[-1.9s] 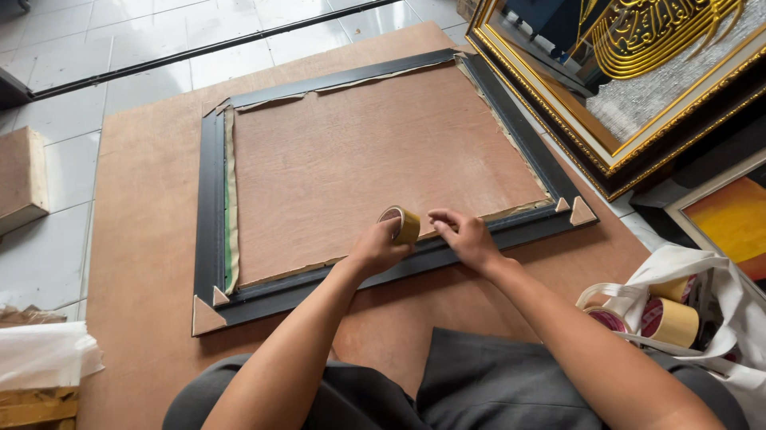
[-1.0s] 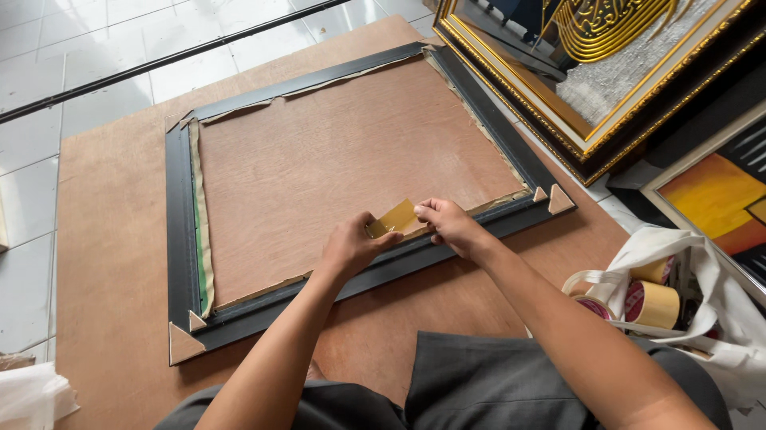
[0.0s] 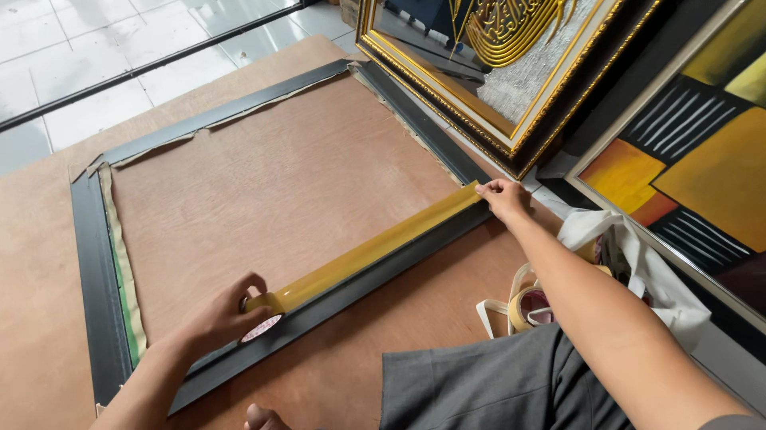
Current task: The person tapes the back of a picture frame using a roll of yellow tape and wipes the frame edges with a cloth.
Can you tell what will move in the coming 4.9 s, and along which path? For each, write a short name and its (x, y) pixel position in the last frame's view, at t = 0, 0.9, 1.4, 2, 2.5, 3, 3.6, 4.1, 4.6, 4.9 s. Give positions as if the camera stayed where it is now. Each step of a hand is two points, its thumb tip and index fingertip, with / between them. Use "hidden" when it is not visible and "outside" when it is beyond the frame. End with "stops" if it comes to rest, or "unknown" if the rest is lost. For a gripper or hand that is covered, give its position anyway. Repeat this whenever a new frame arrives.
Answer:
roll of yellow-brown packing tape: (260, 315) (272, 296) (271, 296) (267, 298) (260, 301) (281, 295) (283, 291) (280, 290) (279, 293) (272, 295)
left hand: (273, 311)/(263, 304) (289, 278)/(276, 286) (291, 277)/(277, 287) (292, 274)/(277, 287) (283, 298)/(273, 277) (305, 294)/(291, 277) (302, 291)/(289, 276) (304, 289)/(293, 274) (304, 286)/(292, 273) (303, 286)/(288, 266)
right hand: (476, 186)/(483, 195) (475, 182)/(482, 184) (478, 183)/(496, 176) (489, 187)/(476, 181) (453, 200)/(464, 179) (363, 304)/(355, 259) (404, 234)/(424, 204) (446, 200)/(461, 178) (336, 305)/(343, 253) (316, 299)/(338, 254)

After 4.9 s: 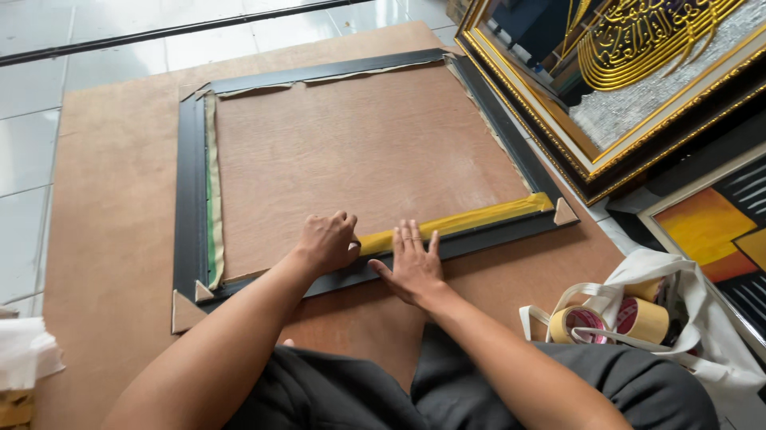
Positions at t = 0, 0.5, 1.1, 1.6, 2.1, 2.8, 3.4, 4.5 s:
roll of yellow-brown packing tape: (343, 246) (339, 248) (90, 344) (85, 347) (79, 341) (121, 324) (143, 356) hidden
white cloth tote bag: (664, 317) (664, 317) (664, 317) (664, 317) (664, 317) (664, 317) (664, 317) (706, 378)
left hand: (359, 251)/(349, 229) (328, 241)/(348, 212) (91, 345)/(110, 304) (130, 309)/(126, 306) (146, 313)/(147, 298) (180, 296)/(158, 281) (615, 277)/(585, 274) (665, 355)/(679, 332)
right hand: (369, 265)/(396, 231) (356, 269)/(373, 233) (366, 273)/(379, 239) (362, 277)/(387, 241) (188, 348)/(197, 295) (317, 283)/(330, 249) (594, 276)/(593, 280) (724, 371)/(751, 348)

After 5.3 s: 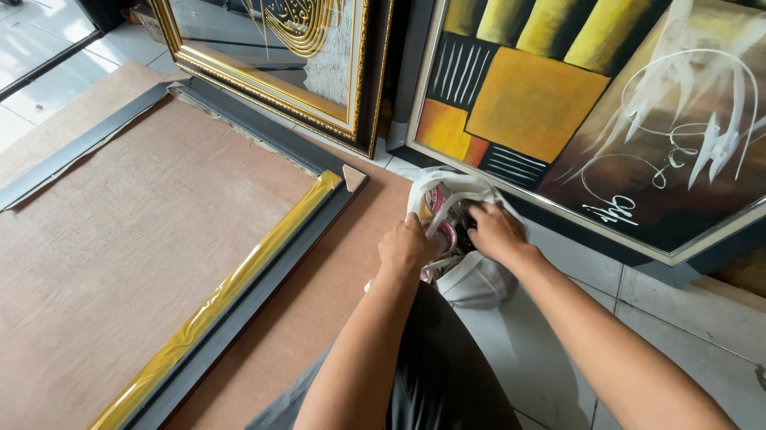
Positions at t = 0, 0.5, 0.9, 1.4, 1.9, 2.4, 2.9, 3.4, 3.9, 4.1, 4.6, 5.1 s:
white cloth tote bag: (463, 239) (458, 241) (462, 241) (456, 243) (454, 234) (492, 219) stops
left hand: (438, 244)/(416, 231) (439, 235)/(435, 225) (444, 231)/(438, 214) (457, 268)/(445, 258) (543, 263)/(523, 245) (642, 272)/(633, 258) outside outside outside outside outside outside
right hand: (468, 232)/(468, 213) (452, 224)/(448, 221) (522, 213)/(514, 206) (488, 258)/(490, 244) (481, 269)/(489, 244) (624, 259)/(616, 256) outside outside outside outside outside outside

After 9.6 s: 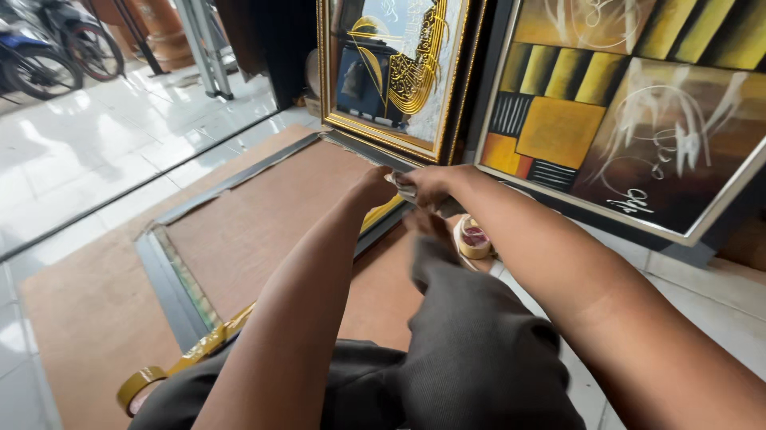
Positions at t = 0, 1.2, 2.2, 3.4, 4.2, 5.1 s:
roll of yellow-brown packing tape: (142, 391) (163, 393) (140, 372) (149, 382) (163, 370) (163, 370)
off-white wiping cloth: (405, 188) (372, 249) (351, 255) (346, 257) (426, 201) (443, 184)
left hand: (398, 184)/(396, 169) (192, 362)/(166, 365) (156, 359)/(140, 363) (168, 362)/(169, 359) (350, 277)/(338, 256) (361, 275)/(347, 249)
right hand: (420, 211)/(400, 192) (356, 266)/(355, 271) (338, 275)/(330, 262) (324, 284)/(324, 282) (413, 210)/(412, 205) (438, 187)/(433, 185)

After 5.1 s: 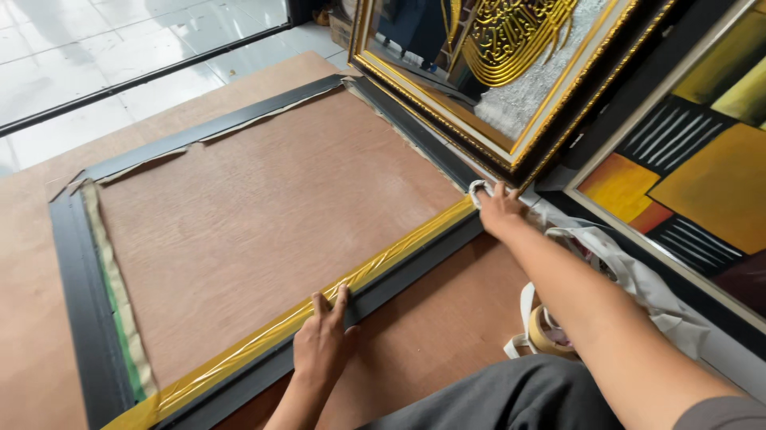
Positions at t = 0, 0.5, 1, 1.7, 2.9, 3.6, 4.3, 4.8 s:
off-white wiping cloth: (493, 197) (383, 281) (177, 429) outside outside stops
left hand: (357, 331)/(343, 287) (332, 330)/(323, 285) outside outside/(77, 402) outside/(25, 414) outside outside (20, 426)/outside
right hand: (488, 205)/(480, 197) (365, 287)/(355, 280) (204, 413)/(193, 406) outside (112, 416)/(134, 385) outside/(113, 407) outside outside/(100, 414)

